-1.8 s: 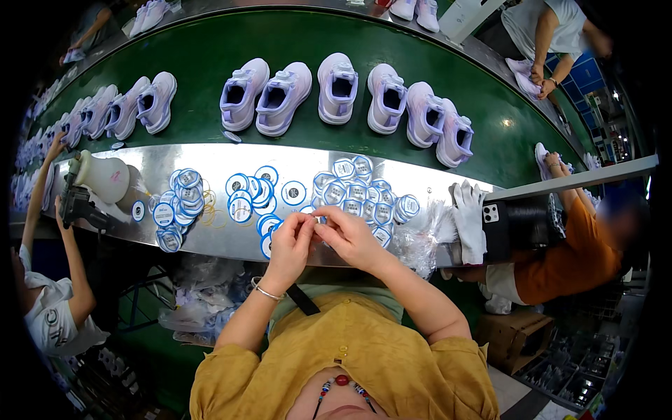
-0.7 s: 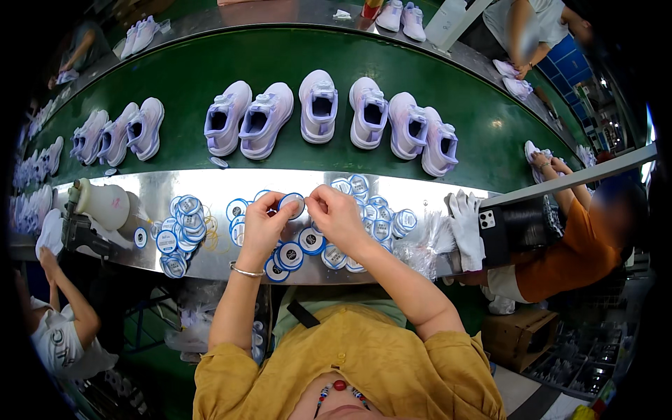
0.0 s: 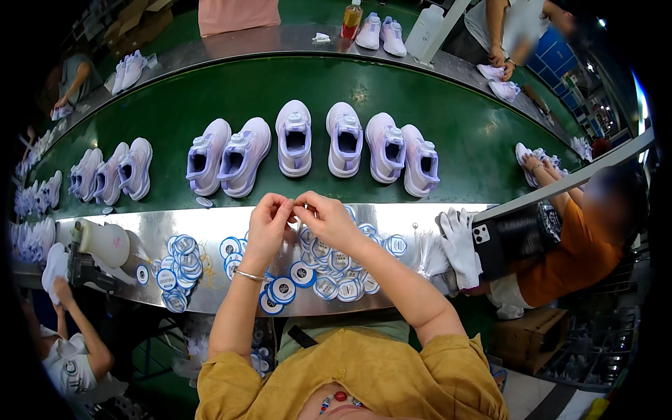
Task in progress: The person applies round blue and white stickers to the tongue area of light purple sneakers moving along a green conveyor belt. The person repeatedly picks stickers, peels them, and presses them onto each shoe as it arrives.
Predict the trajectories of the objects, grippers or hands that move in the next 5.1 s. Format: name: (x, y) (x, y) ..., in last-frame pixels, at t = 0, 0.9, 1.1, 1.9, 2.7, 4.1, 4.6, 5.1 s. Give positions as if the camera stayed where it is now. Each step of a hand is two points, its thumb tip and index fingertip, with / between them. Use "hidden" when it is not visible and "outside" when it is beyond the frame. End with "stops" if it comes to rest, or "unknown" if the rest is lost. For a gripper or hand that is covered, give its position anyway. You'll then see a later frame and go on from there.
round blue and white tag with dark center: (292, 213) (293, 179) (293, 172) (289, 172) (283, 175) (250, 173) stops
clear plastic loop fastener: (293, 205) (292, 166) (288, 160) (284, 151) (274, 156) hidden hidden hidden
clear plastic loop fastener: hidden hidden hidden hidden hidden (436, 231) (473, 236) (414, 236)
left hand: (291, 201)/(291, 207) (287, 164)/(287, 165) (267, 161)/(268, 160) (277, 153)/(278, 154) (273, 164)/(272, 144) (415, 269)/(425, 254) (427, 279)/(432, 259) (397, 247)/(402, 236)
right hand: (299, 210)/(301, 210) (302, 170)/(300, 164) (311, 163)/(307, 155) (293, 150)/(293, 150) (279, 158)/(280, 157) (437, 231)/(439, 231) (489, 221)/(486, 217) (414, 242)/(419, 238)

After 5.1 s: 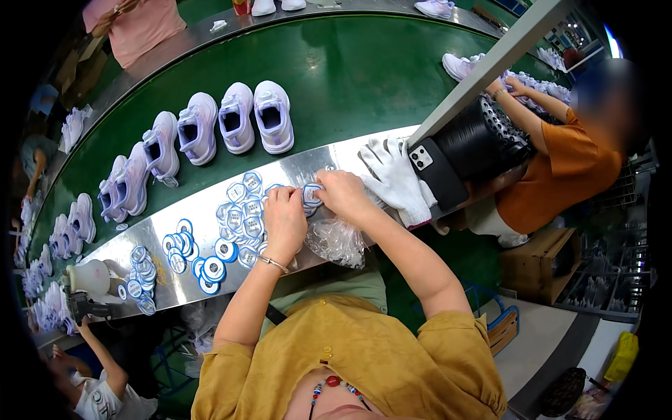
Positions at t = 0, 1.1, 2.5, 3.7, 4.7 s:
round blue and white tag: (312, 194) (287, 200) (239, 242) hidden hidden
round blue and white tag with dark center: (185, 227) (185, 227) (203, 222) (195, 213) (202, 204)
clear plastic loop fastener: (317, 186) (287, 196) (224, 235) (198, 212) (199, 197)
left hand: (298, 204)/(300, 190) (285, 209)/(282, 207) (203, 220)/(194, 218) (195, 214)/(191, 210) (198, 194)/(202, 198)
right hand: (319, 192)/(324, 185) (292, 199)/(284, 189) (223, 235)/(232, 237) (201, 214)/(208, 217) (206, 202)/(211, 197)

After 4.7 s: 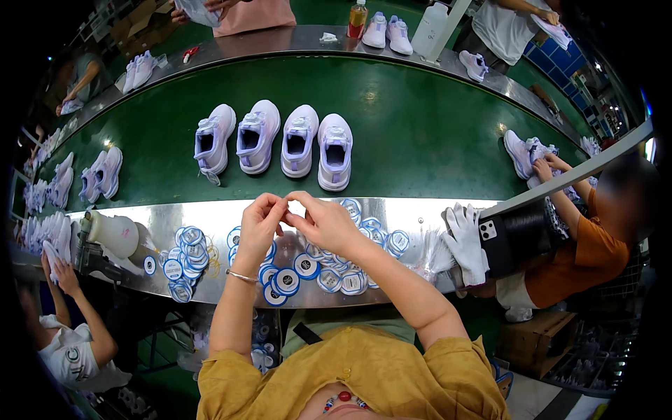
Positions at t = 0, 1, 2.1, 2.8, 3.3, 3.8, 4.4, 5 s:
round blue and white tag with dark center: (286, 213) hidden (284, 184) hidden hidden hidden (232, 175) (232, 175)
clear plastic loop fastener: (286, 205) (285, 171) (274, 156) (258, 163) (256, 156) hidden hidden hidden
clear plastic loop fastener: hidden hidden hidden hidden hidden (425, 228) (468, 212) (445, 235)
left hand: (286, 201)/(287, 207) (278, 168)/(278, 167) (266, 164)/(269, 157) (260, 171)/(256, 150) (254, 170)/(254, 155) (252, 177)/(244, 169) (428, 282)/(437, 264) (399, 240)/(395, 233)
right hand: (295, 213)/(299, 210) (296, 176)/(296, 172) (281, 154)/(281, 155) (258, 166)/(266, 166) (261, 163)/(265, 162) (430, 224)/(432, 224) (479, 209)/(475, 209) (444, 233)/(445, 235)

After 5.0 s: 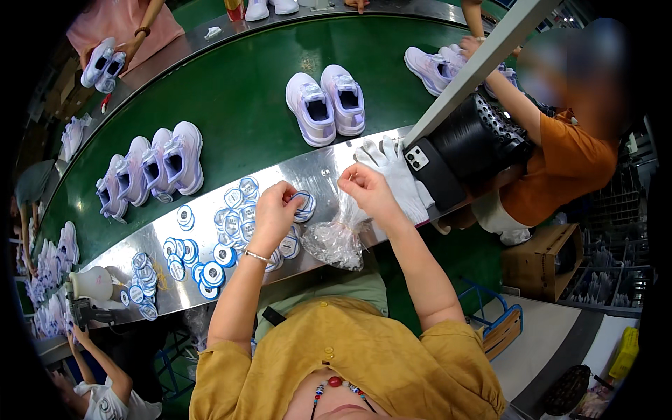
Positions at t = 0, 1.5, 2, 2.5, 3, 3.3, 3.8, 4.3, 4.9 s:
round blue and white tag: (301, 202) (270, 214) (270, 210) hidden hidden hidden hidden hidden hidden
clear plastic loop fastener: (340, 184) (274, 207) (271, 204) (273, 216) (228, 225) (216, 223) (190, 213) (198, 209) (277, 160)
left hand: (300, 204)/(294, 198) (267, 217)/(267, 221) (272, 220)/(265, 224) (265, 220)/(263, 218) (211, 221)/(210, 220) (197, 211)/(187, 201) (186, 218)/(187, 215) (191, 215)/(195, 216) (266, 159)/(267, 157)
right hand: (338, 182)/(341, 183) (280, 212)/(287, 206) (274, 209)/(277, 207) (285, 217)/(286, 214) (233, 227)/(237, 226) (217, 223)/(223, 222) (191, 214)/(198, 214) (200, 211)/(205, 209) (288, 164)/(290, 162)

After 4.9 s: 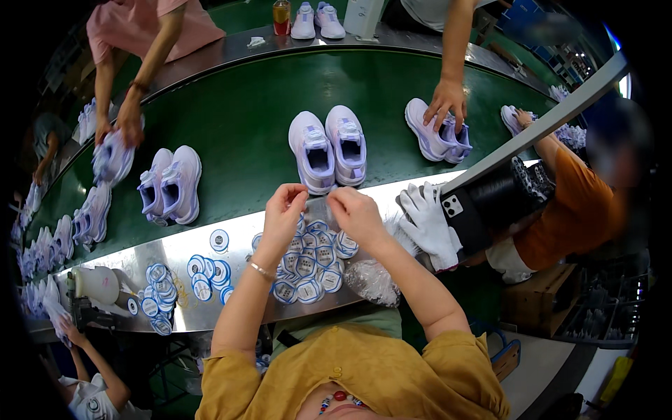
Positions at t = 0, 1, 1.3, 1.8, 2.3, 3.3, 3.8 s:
clear plastic loop fastener: (318, 196) (332, 176) (313, 171) (304, 175) (300, 184) (295, 186) (293, 182)
left hand: (306, 193)/(307, 191) (327, 179)/(330, 177) (309, 177)/(313, 174) (304, 186)/(300, 164) (301, 189)/(293, 167) (293, 192)/(286, 169) (287, 193)/(287, 181)
right hand: (329, 202)/(331, 200) (336, 175)/(335, 171) (325, 175)/(318, 167) (311, 178)/(308, 170) (306, 186)/(302, 176) (300, 190)/(294, 177) (304, 187)/(300, 178)

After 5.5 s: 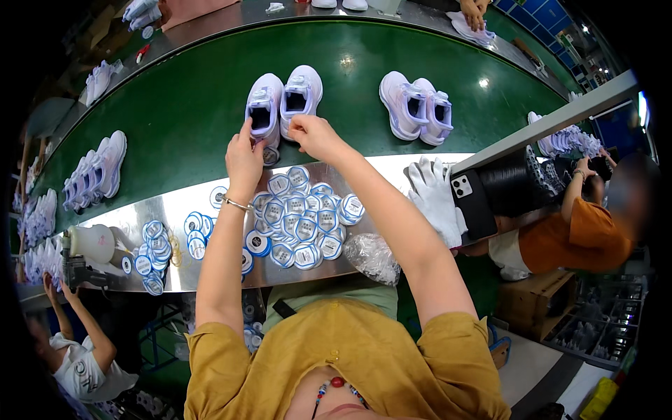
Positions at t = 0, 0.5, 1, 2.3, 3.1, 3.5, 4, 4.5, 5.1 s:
light purple sneaker: (264, 109) (249, 117) (249, 117) (249, 117) (249, 117) (249, 117) hidden hidden hidden
light purple sneaker: (300, 101) (282, 106) (282, 106) (282, 106) (282, 106) (282, 106) hidden hidden hidden
round blue and white tag: (297, 176) (300, 170) (288, 180) (278, 203) (279, 213) (264, 226) hidden hidden hidden
round blue and white tag with dark center: (219, 197) (219, 197) (219, 197) (219, 197) (219, 197) (219, 197) (223, 196) (223, 202) (276, 201)
clear plastic loop fastener: (290, 130) (319, 155) (308, 182) (303, 198) (287, 204) (262, 217) (245, 214) (237, 195) (281, 192)
left hand: (261, 145)/(254, 126) (301, 172)/(295, 163) (286, 177)/(283, 176) (280, 206)/(275, 192) (276, 209)/(281, 210) (258, 217)/(260, 218) (230, 197)/(219, 187) (230, 199)/(229, 197) (275, 192)/(278, 193)
right hand: (290, 134)/(293, 136) (322, 162)/(323, 165) (312, 184)/(314, 185) (310, 202)/(312, 201) (291, 207)/(296, 208) (268, 222)/(272, 220) (247, 214)/(252, 213) (241, 196)/(246, 197) (285, 196)/(288, 193)

